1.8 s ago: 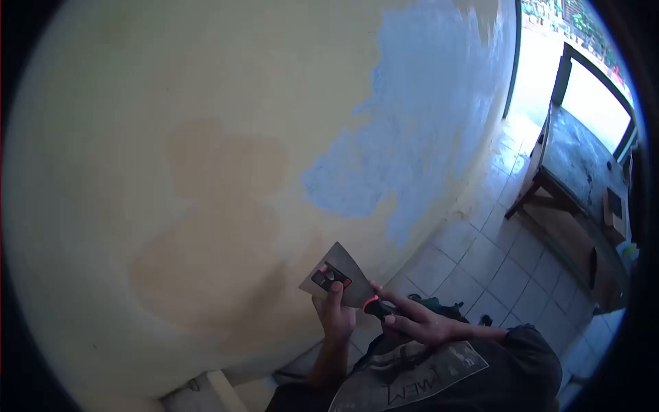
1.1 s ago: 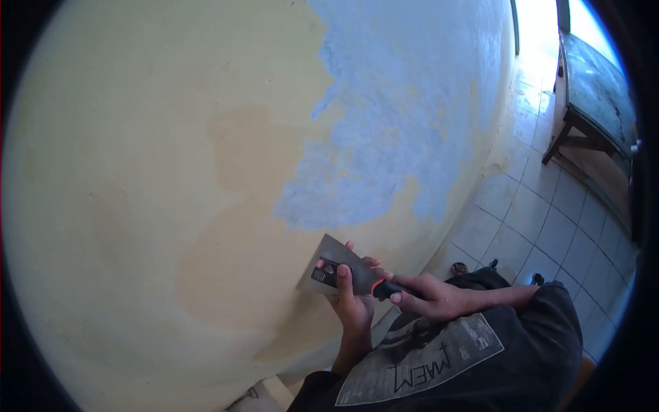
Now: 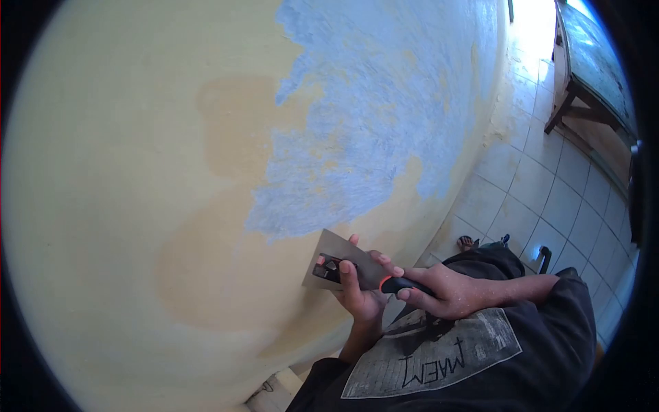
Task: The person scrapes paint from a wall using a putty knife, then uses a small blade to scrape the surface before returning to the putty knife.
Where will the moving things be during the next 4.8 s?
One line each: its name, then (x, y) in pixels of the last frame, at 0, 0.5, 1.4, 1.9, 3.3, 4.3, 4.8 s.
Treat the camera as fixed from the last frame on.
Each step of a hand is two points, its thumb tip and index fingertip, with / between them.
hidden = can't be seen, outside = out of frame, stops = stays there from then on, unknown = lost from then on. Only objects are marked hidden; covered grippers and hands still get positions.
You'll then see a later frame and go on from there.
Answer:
putty knife with black and orange handle: (362, 271) (361, 268) (361, 275) (352, 271) (378, 288) (364, 281) (354, 278)
left hand: (339, 265)/(346, 236) (329, 264)/(335, 238) (328, 270)/(332, 245) (322, 268)/(328, 242) (343, 333)/(357, 243) (349, 270)/(357, 243) (337, 271)/(343, 242)
right hand: (404, 295)/(403, 290) (397, 291)/(397, 283) (395, 297)/(395, 288) (386, 296)/(389, 289) (417, 301)/(411, 306) (397, 304)/(397, 297) (391, 302)/(395, 297)

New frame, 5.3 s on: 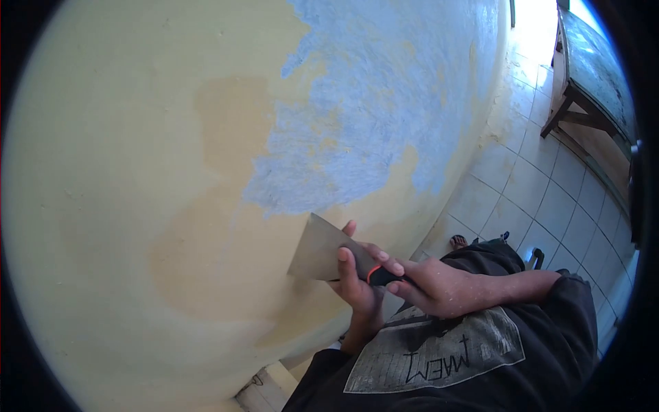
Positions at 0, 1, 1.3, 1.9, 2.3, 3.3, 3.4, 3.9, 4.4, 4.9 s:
putty knife with black and orange handle: (354, 260) (351, 255) (350, 253) (351, 252) (357, 250) (364, 255) (353, 257) (368, 256) (354, 259) (359, 256)
left hand: (334, 252)/(342, 220) (334, 242)/(348, 214) (334, 242)/(345, 212) (336, 246)/(336, 212) (345, 261)/(333, 224) (344, 245)/(354, 219) (332, 249)/(341, 221) (348, 247)/(354, 219) (330, 252)/(338, 223) (337, 249)/(345, 222)
right hand: (396, 289)/(397, 278) (392, 288)/(392, 280) (384, 285)/(382, 276) (397, 275)/(386, 261) (389, 283)/(386, 286) (403, 277)/(394, 272) (393, 282)/(387, 273) (409, 277)/(401, 269) (396, 285)/(396, 277) (398, 284)/(394, 277)

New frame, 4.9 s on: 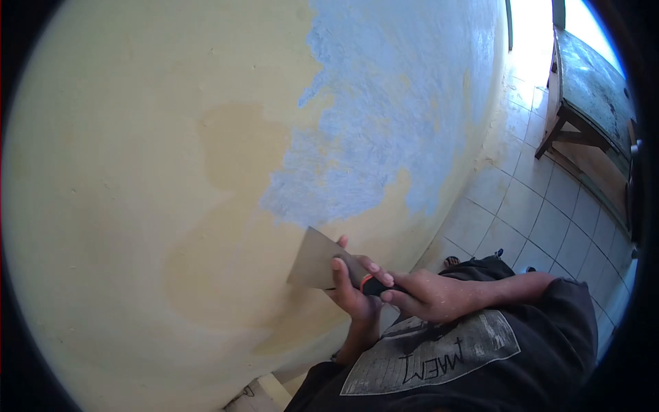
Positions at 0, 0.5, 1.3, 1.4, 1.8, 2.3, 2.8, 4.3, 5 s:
putty knife with black and orange handle: (351, 271) (347, 272) (340, 274) (349, 273) (332, 276) (359, 273) hidden (367, 285) (370, 281)
left hand: (330, 263)/(339, 238) (326, 261)/(336, 237) (322, 263)/(333, 236) (330, 262)/(341, 237) (302, 262)/(311, 236) (344, 286)/(339, 243) (335, 293)/(356, 245) (340, 274)/(351, 248) (342, 271)/(354, 246)
right hand: (387, 298)/(385, 292) (383, 301)/(382, 295) (377, 302)/(377, 301) (383, 301)/(384, 301) (370, 303)/(361, 297) (388, 306)/(380, 290) (383, 308)/(371, 288) (412, 325)/(401, 285) (414, 312)/(406, 280)

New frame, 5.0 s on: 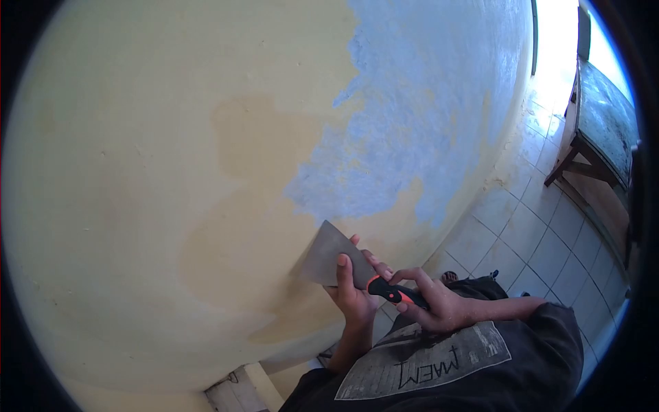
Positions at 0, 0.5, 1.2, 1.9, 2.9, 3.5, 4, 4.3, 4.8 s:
putty knife with black and orange handle: (359, 271) (351, 270) (345, 271) (339, 269) (348, 265) (347, 264) (339, 263) (339, 263) (336, 256)
left hand: (334, 257)/(349, 235) (325, 256)/(344, 233) (322, 256)/(341, 233) (310, 252)/(328, 229) (318, 247)/(334, 223) (316, 249)/(333, 223) (311, 249)/(331, 222) (308, 247)/(329, 221) (310, 236)/(327, 209)
right hand: (398, 308)/(394, 276) (390, 311)/(387, 280) (386, 311)/(386, 284) (381, 310)/(379, 282) (394, 304)/(392, 276) (391, 306)/(388, 274) (386, 310)/(386, 280) (385, 307)/(385, 277) (385, 304)/(385, 272)

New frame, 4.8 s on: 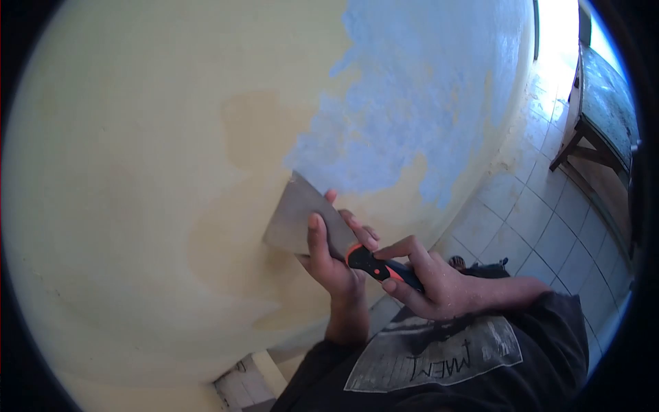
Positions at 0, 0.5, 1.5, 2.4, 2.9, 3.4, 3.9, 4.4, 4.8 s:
putty knife with black and orange handle: (338, 238) (352, 241) (341, 237) (362, 282) (359, 302) (361, 335) (381, 321) (397, 280) (366, 268)
left hand: (311, 219)/(328, 191) (319, 221)/(334, 193) (306, 215)/(324, 187) (334, 276)/(340, 236) (343, 293)/(353, 275) (349, 325)/(355, 310) (368, 312)/(376, 289) (378, 265)/(384, 242) (344, 249)/(358, 226)
right hand: (389, 286)/(389, 254) (401, 284)/(399, 255) (394, 281)/(390, 249) (415, 306)/(408, 272) (390, 328)/(395, 317) (385, 360)/(391, 351) (412, 345)/(411, 341) (435, 305)/(423, 294) (402, 300)/(396, 292)

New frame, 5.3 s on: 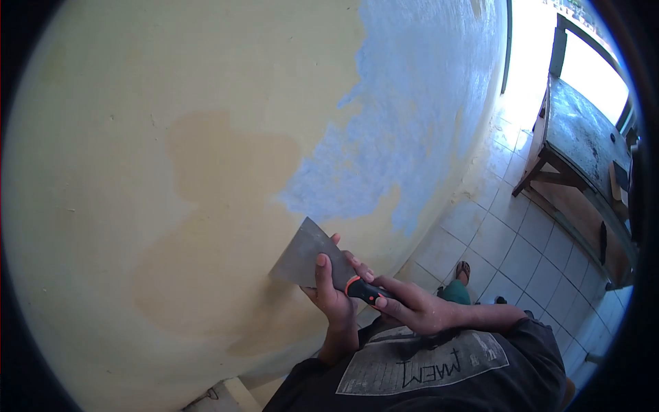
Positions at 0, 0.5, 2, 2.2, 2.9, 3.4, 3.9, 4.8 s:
putty knife with black and orange handle: (339, 272) (338, 272) (318, 256) (318, 258) (317, 252) stops
left hand: (317, 255)/(331, 235) (317, 253)/(332, 232) (291, 242)/(311, 219) (293, 239)/(313, 216) (290, 238)/(310, 214) (287, 237)/(306, 210) (283, 233)/(302, 207) (285, 230)/(306, 205)
right hand: (379, 300)/(369, 296) (374, 298)/(367, 300) (358, 285)/(356, 282) (359, 288)/(357, 285) (356, 284)/(353, 280) (351, 286)/(353, 285) (354, 282)/(357, 285) (352, 276)/(351, 278)

